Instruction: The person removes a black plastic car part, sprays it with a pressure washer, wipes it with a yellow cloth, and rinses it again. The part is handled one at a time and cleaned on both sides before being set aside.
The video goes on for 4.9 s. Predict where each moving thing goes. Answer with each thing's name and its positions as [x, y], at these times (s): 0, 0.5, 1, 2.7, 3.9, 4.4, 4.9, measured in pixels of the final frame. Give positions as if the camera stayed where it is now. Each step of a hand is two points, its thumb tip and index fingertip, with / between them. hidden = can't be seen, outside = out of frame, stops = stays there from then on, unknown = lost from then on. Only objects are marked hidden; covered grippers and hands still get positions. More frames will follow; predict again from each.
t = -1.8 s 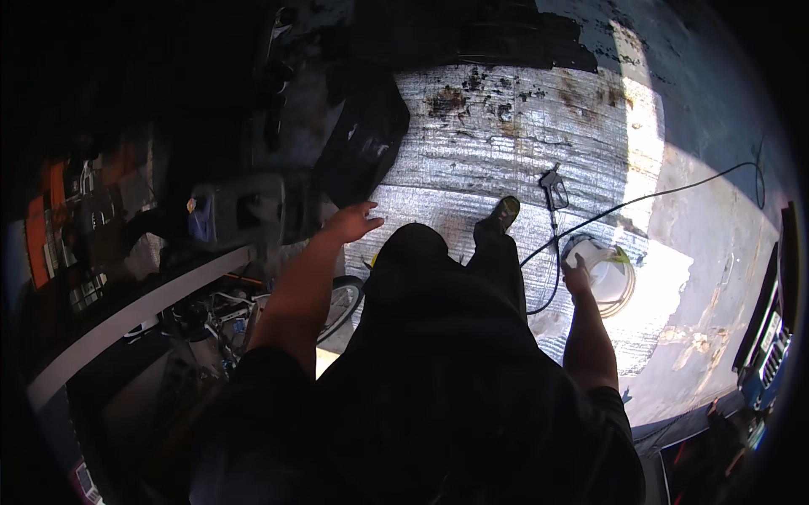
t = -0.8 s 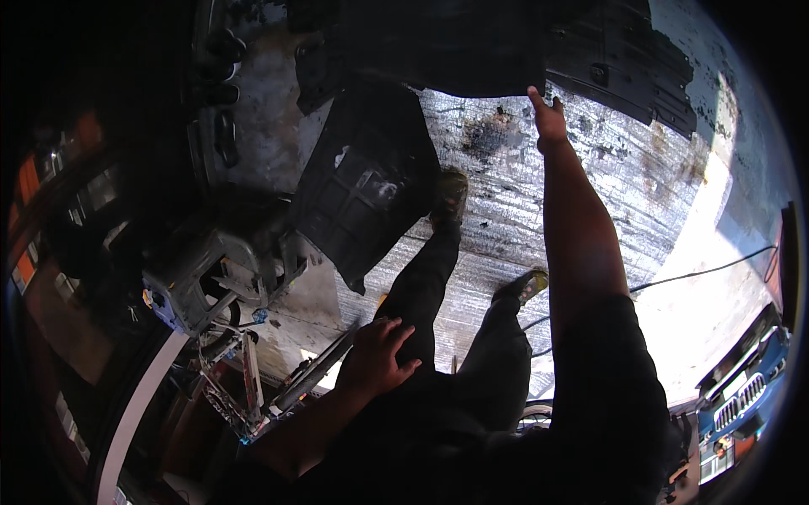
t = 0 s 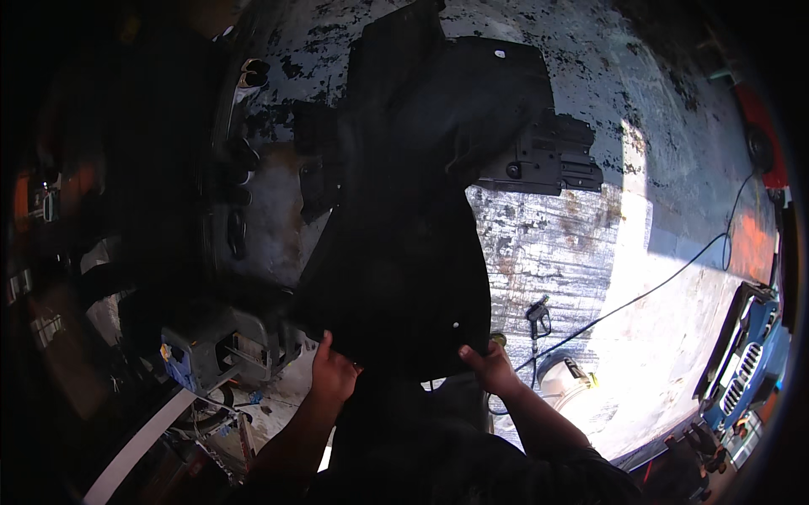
black plastic fender liner: [404, 202] [308, 90] hidden [73, 200] [458, 187] [462, 239] [408, 229]
black pressure washer gun with hose: [538, 316] [538, 316] [538, 316] [538, 316] [538, 316] [538, 316] [519, 329]

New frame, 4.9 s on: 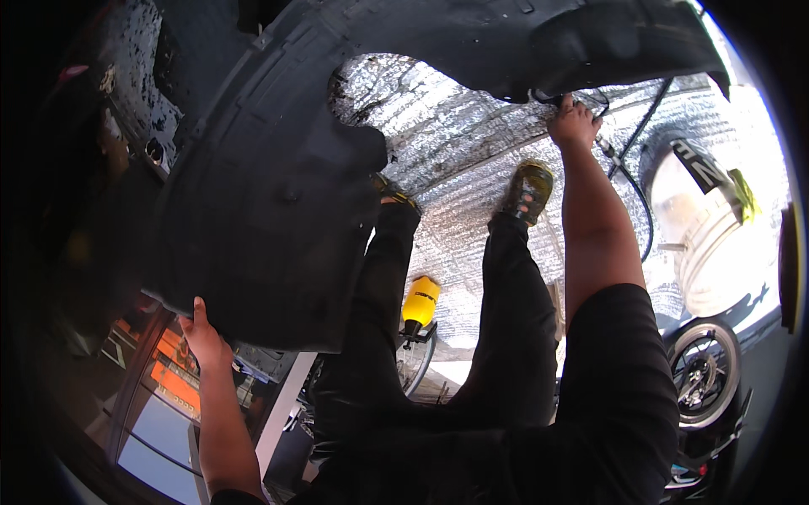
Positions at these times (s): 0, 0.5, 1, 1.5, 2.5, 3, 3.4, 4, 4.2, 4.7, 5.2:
black plastic fender liner: [284, 114] [264, 151] [182, 212] [166, 223] [183, 262] [180, 247] [177, 263] [168, 271] [156, 281] [157, 283] [161, 268]
black pressure washer gun with hose: [575, 101] [555, 345] hidden hidden outside outside outside outside outside outside outside
left hand: [198, 299]/[193, 289] [217, 306]/[210, 287] [187, 329]/[181, 305] [202, 302]/[176, 262] [166, 278]/[153, 246] [189, 292]/[179, 264] [195, 314]/[179, 285] [187, 322]/[168, 293] [182, 330]/[156, 296] [178, 325]/[144, 291] [181, 319]/[156, 285]
right hand: [562, 115]/[572, 88] [578, 226]/[580, 188] [569, 420]/[584, 393] outside outside/[255, 473] [304, 482]/[290, 442] [280, 436]/[295, 398] [247, 465]/[275, 443] [265, 406]/[306, 385] [269, 463]/[289, 438] [297, 441]/[317, 414]

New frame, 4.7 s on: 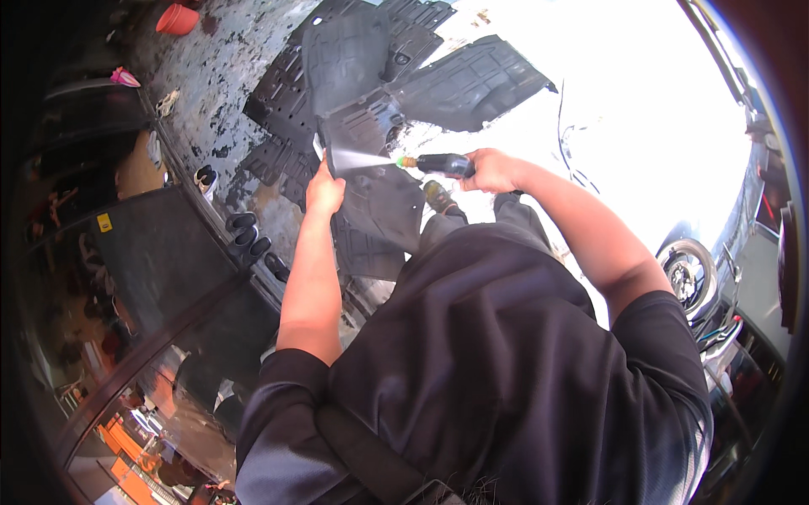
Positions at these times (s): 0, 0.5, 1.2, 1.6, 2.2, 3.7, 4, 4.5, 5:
black plastic fender liner: [370, 129] [367, 130] [362, 132] [361, 139] [355, 140] [357, 141] [370, 125] [367, 109] [376, 94]
black pressure washer gun with hose: [445, 164] [454, 165] [469, 148] [460, 181] [466, 198] [481, 178] [502, 168] [519, 118] [568, 97]
left hand: [338, 182]/[324, 150] [335, 185]/[323, 159] [337, 182]/[326, 152] [335, 190]/[319, 167] [323, 188]/[307, 166] [300, 176]/[293, 172] [325, 175]/[316, 157] [332, 160]/[323, 132] [363, 165]/[351, 131]
right hand: [457, 185]/[463, 178] [465, 187]/[469, 179] [472, 168]/[486, 168] [473, 199]/[481, 188] [479, 215]/[485, 207] [498, 207]/[487, 181] [511, 191]/[512, 177] [521, 133]/[532, 138] [558, 108]/[567, 116]

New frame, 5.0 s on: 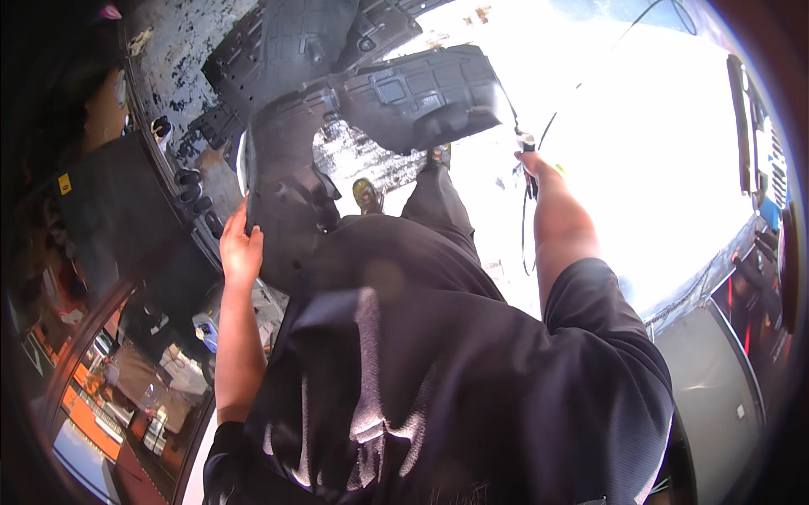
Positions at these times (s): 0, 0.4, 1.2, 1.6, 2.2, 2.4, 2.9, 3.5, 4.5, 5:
black plastic fender liner: [301, 114] [316, 102] [300, 114] [293, 134] [286, 144] [284, 146] [280, 142] [329, 102] [329, 102] [378, 93]
black pressure washer gun with hose: [526, 148] [530, 138] [477, 148] [471, 147] [422, 142] [419, 143] [437, 148] [381, 117] [443, 141] [469, 135]
left hand: [254, 230]/[246, 194] [270, 243]/[258, 210] [313, 242]/[291, 214] [315, 251]/[294, 226] [319, 253]/[301, 227] [319, 253]/[301, 226] [308, 248]/[279, 235] [390, 170]/[367, 136] [415, 161]/[427, 129] [444, 152]/[461, 122]
right hand: [509, 156]/[515, 168] [519, 141]/[524, 153] [474, 162]/[492, 169] [468, 165]/[485, 172] [425, 159]/[436, 154] [419, 159]/[429, 157] [432, 163]/[449, 165] [368, 120]/[379, 121] [533, 153]/[517, 157] [519, 139]/[514, 145]

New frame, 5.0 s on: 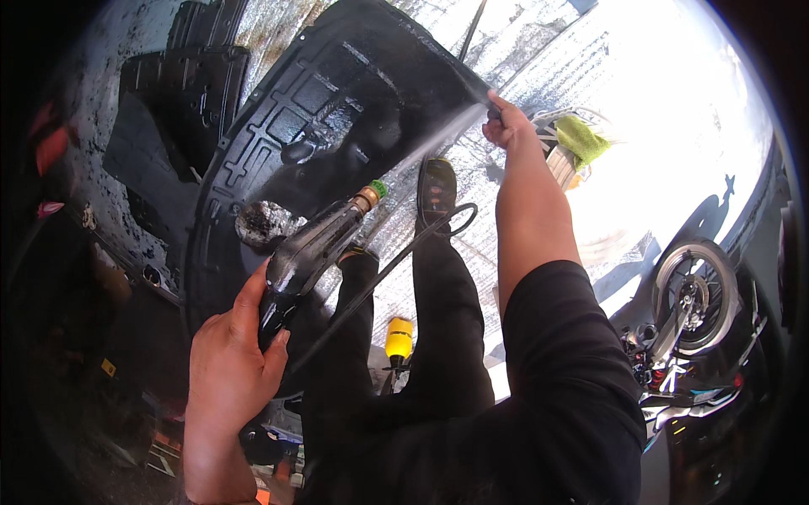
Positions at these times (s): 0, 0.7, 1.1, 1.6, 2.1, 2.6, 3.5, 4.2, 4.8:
black plastic fender liner: [253, 170] [207, 207] [219, 224] [210, 257] [202, 257] [220, 253] [209, 280] [207, 319] [212, 312]
black pressure washer gun with hose: [310, 250] [225, 463] [121, 378] [202, 473] [180, 413] [226, 373] [288, 353] [278, 335] [281, 330]
left hand: [275, 337]/[259, 263] [221, 483]/[176, 445] [168, 415]/[120, 368] [216, 471]/[179, 444] [212, 434]/[176, 394] [252, 397]/[218, 354] [297, 378]/[276, 355] [293, 362]/[273, 341] [299, 355]/[281, 336]
right hand: [487, 90]/[488, 102] [392, 185]/[395, 170] [389, 222]/[402, 197] [420, 197]/[430, 189] [490, 242]/[501, 231] [560, 244]/[563, 208] [489, 312]/[497, 288] [451, 334]/[450, 314] [511, 295]/[532, 243]

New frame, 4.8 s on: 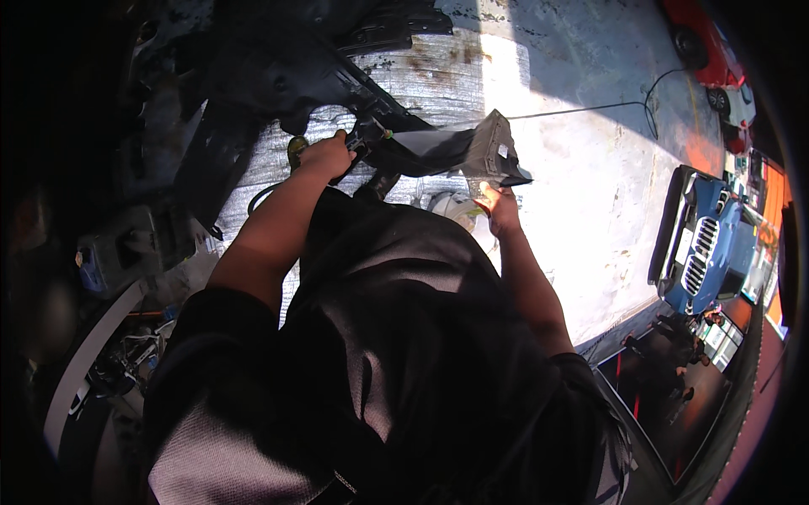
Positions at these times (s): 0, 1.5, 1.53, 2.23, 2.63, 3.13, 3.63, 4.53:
black plastic fender liner: [322, 88] [329, 80] [328, 79] [332, 75] [326, 70] [315, 70] [307, 71] [314, 72]
black pressure washer gun with hose: [364, 135] [241, 99] [248, 97] [290, 85] [241, 79] [195, 77] [173, 116] [179, 94]
left hand: [352, 152]/[340, 139] [241, 115]/[227, 114] [244, 114]/[231, 113] [280, 98]/[271, 89] [233, 94]/[224, 87] [195, 90]/[181, 87] [174, 129]/[162, 127] [178, 109]/[166, 108]
right hand: [482, 182]/[486, 182] [473, 182]/[477, 178] [470, 183]/[474, 179] [445, 189]/[450, 185] [448, 182]/[452, 178] [450, 182]/[456, 180] [445, 181]/[452, 178] [437, 198]/[444, 195]

